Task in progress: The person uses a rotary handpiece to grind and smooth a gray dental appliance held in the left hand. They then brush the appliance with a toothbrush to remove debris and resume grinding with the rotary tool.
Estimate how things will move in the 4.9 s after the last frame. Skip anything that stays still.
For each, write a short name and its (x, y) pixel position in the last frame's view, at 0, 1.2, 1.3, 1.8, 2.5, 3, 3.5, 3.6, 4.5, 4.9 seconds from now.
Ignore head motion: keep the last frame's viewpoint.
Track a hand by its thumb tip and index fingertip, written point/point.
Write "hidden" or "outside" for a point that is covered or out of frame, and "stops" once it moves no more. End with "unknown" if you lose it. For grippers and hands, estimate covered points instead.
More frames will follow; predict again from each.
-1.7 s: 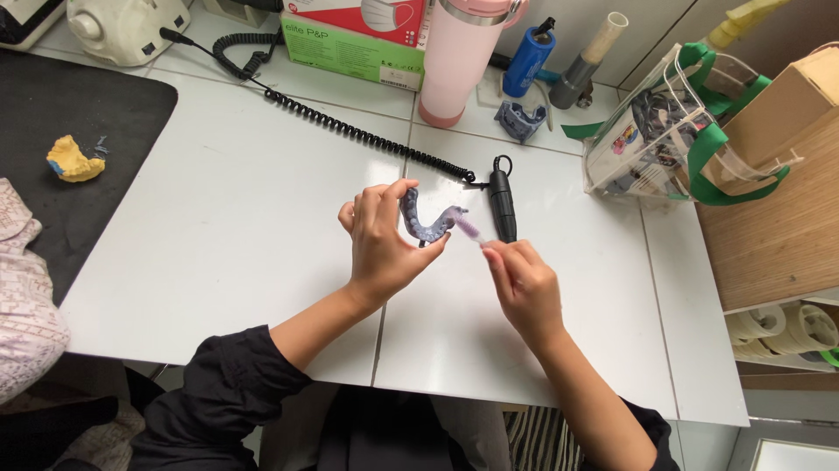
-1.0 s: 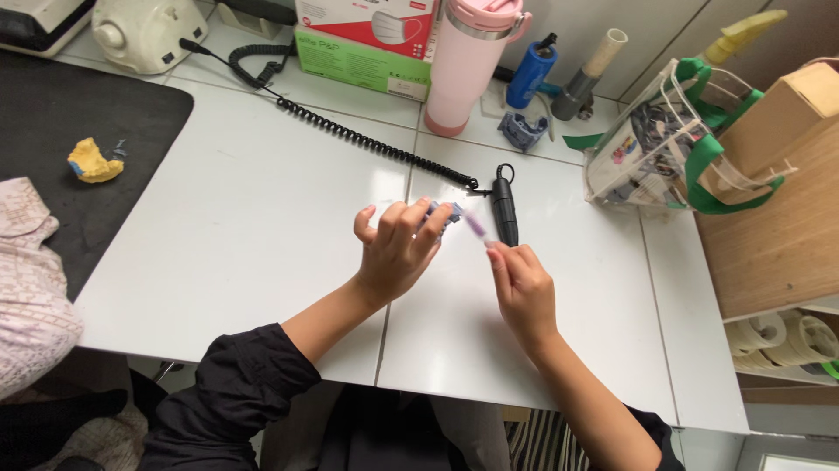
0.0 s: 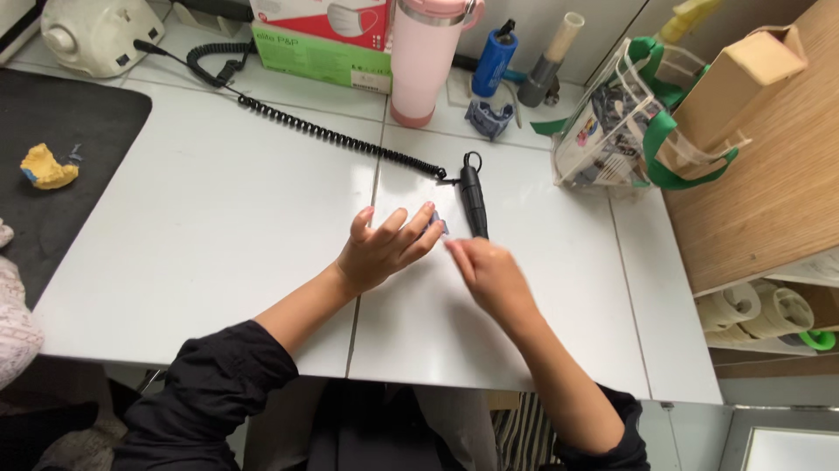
gray dental arch appliance: (439, 225) (404, 223) (407, 231) (412, 241) (405, 228) (400, 216) (405, 210) (404, 210) (409, 220) (397, 197)
purple toothbrush: (472, 259) (474, 262) (457, 276) (460, 279) (479, 248) (489, 234) (460, 246) (475, 239) (493, 226) (524, 214)
left hand: (428, 229)/(438, 219) (417, 239)/(388, 192) (423, 250)/(399, 200) (431, 262)/(409, 203) (430, 245)/(397, 198) (411, 226)/(385, 179) (406, 216)/(399, 198) (407, 217)/(398, 199) (416, 229)/(396, 192) (411, 211)/(380, 172)
right hand: (460, 236)/(464, 241) (436, 265)/(453, 224) (428, 272)/(433, 234) (436, 261)/(442, 253) (466, 240)/(471, 242) (481, 225)/(479, 223) (449, 245)/(446, 228) (462, 237)/(458, 222) (489, 219)/(487, 203) (514, 207)/(511, 198)

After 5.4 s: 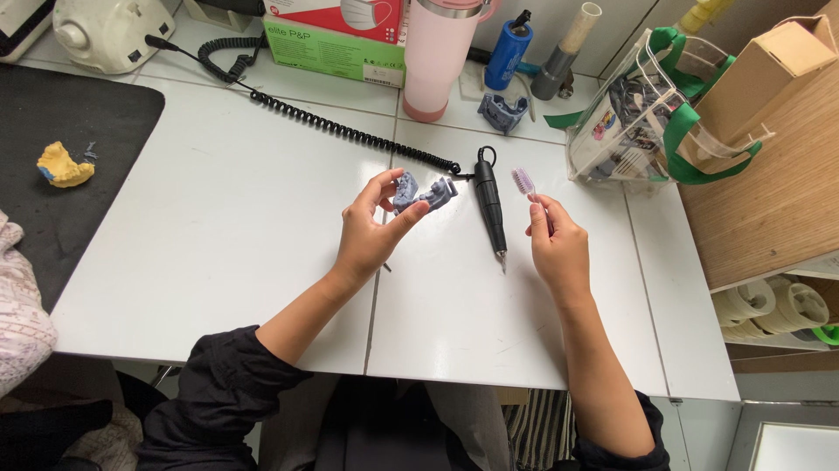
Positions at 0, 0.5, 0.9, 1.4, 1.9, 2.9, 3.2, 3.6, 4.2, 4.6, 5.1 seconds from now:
gray dental arch appliance: (419, 196) (422, 197) (421, 197) (419, 209) (415, 216) (414, 215) (411, 212) (419, 215) (418, 217) (418, 219) (399, 204)
purple toothbrush: (541, 213) (543, 217) (541, 218) (502, 230) (477, 245) (491, 246) (496, 241) (492, 246) (510, 235) (516, 231) (554, 241)
left hand: (425, 208)/(403, 174) (427, 209)/(405, 177) (426, 208)/(405, 178) (436, 222)/(397, 177) (440, 226)/(394, 178) (439, 221)/(390, 179) (433, 218)/(391, 177) (436, 223)/(401, 181) (440, 227)/(398, 181) (440, 229)/(396, 182) (419, 214)/(376, 161)
right hand: (534, 207)/(530, 198) (532, 209)/(528, 201) (537, 216)/(533, 199) (499, 223)/(494, 216) (462, 246)/(459, 234) (467, 250)/(465, 238) (472, 243)/(470, 231) (470, 243)/(470, 225) (486, 235)/(487, 219) (504, 225)/(503, 212) (519, 221)/(535, 207)

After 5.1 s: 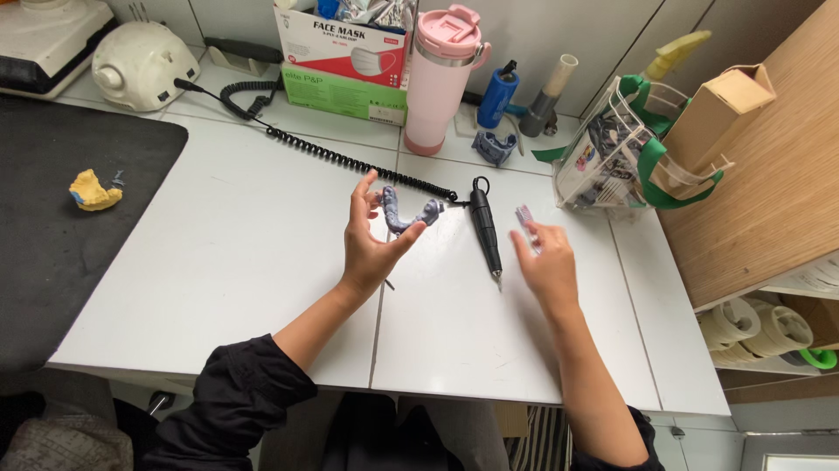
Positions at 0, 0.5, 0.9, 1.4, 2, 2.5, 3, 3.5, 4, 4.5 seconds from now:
gray dental arch appliance: (404, 218) (394, 194) (412, 225) (427, 254) (426, 260) stops
purple toothbrush: (539, 247) (548, 225) stops
black corded rotary handpiece: (485, 233) (488, 222) (567, 233) (529, 264) (508, 270) (505, 271) (507, 274) stops
left hand: (421, 227)/(383, 181) (376, 195)/(393, 210) (428, 237)/(400, 229) (444, 263)/(419, 244) (446, 263)/(418, 251) stops
right hand: (511, 238)/(527, 226) (482, 232)/(487, 243) (505, 259)/(504, 246) (463, 281)/(477, 264) (454, 279)/(465, 271) stops

